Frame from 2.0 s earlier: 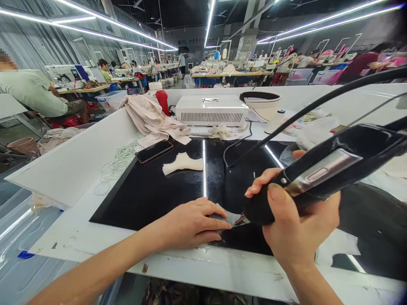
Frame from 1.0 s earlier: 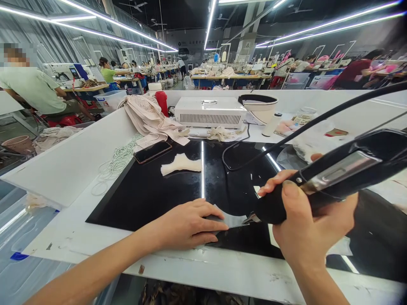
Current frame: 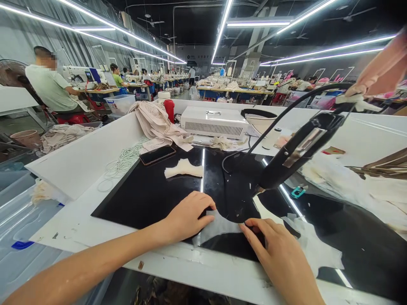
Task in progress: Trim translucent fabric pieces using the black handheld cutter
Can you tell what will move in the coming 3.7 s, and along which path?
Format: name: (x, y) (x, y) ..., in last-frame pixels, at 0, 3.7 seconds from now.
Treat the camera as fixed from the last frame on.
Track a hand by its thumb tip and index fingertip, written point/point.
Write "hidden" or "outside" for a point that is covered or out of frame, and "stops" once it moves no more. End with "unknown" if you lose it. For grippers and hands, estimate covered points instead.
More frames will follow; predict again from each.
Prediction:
black handheld cutter: (299, 152) (291, 192)
translucent fabric piece: (218, 225) (205, 218)
left hand: (213, 218)/(215, 213) (220, 271)/(224, 245)
right hand: (241, 223)/(243, 228) (268, 194)/(277, 152)

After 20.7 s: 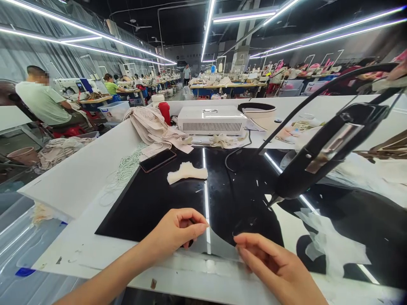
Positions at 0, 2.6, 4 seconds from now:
translucent fabric piece: (215, 244) (223, 239) (209, 218)
left hand: (212, 227)/(205, 232) (220, 233)/(223, 232) (196, 214)/(199, 220)
right hand: (237, 243)/(232, 243) (252, 216)/(241, 208) (309, 246)/(298, 244)

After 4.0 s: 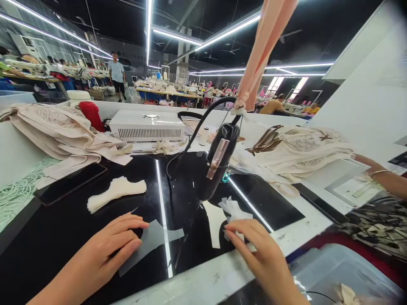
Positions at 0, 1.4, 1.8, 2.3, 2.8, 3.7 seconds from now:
translucent fabric piece: hidden hidden hidden hidden (243, 206) (255, 210)
pile of translucent fabric pieces: (237, 215) (230, 215) (231, 216) (224, 207) (234, 217) (238, 215)
left hand: (134, 242)/(140, 246) (228, 240)/(232, 243) (233, 242)/(235, 242) (233, 240)/(234, 245) (234, 243)/(237, 239) (240, 227)/(241, 216)
right hand: (228, 232)/(223, 233) (232, 218)/(227, 219) (236, 211)/(232, 214) (220, 205)/(218, 205) (245, 189)/(241, 195) (257, 192)/(251, 193)

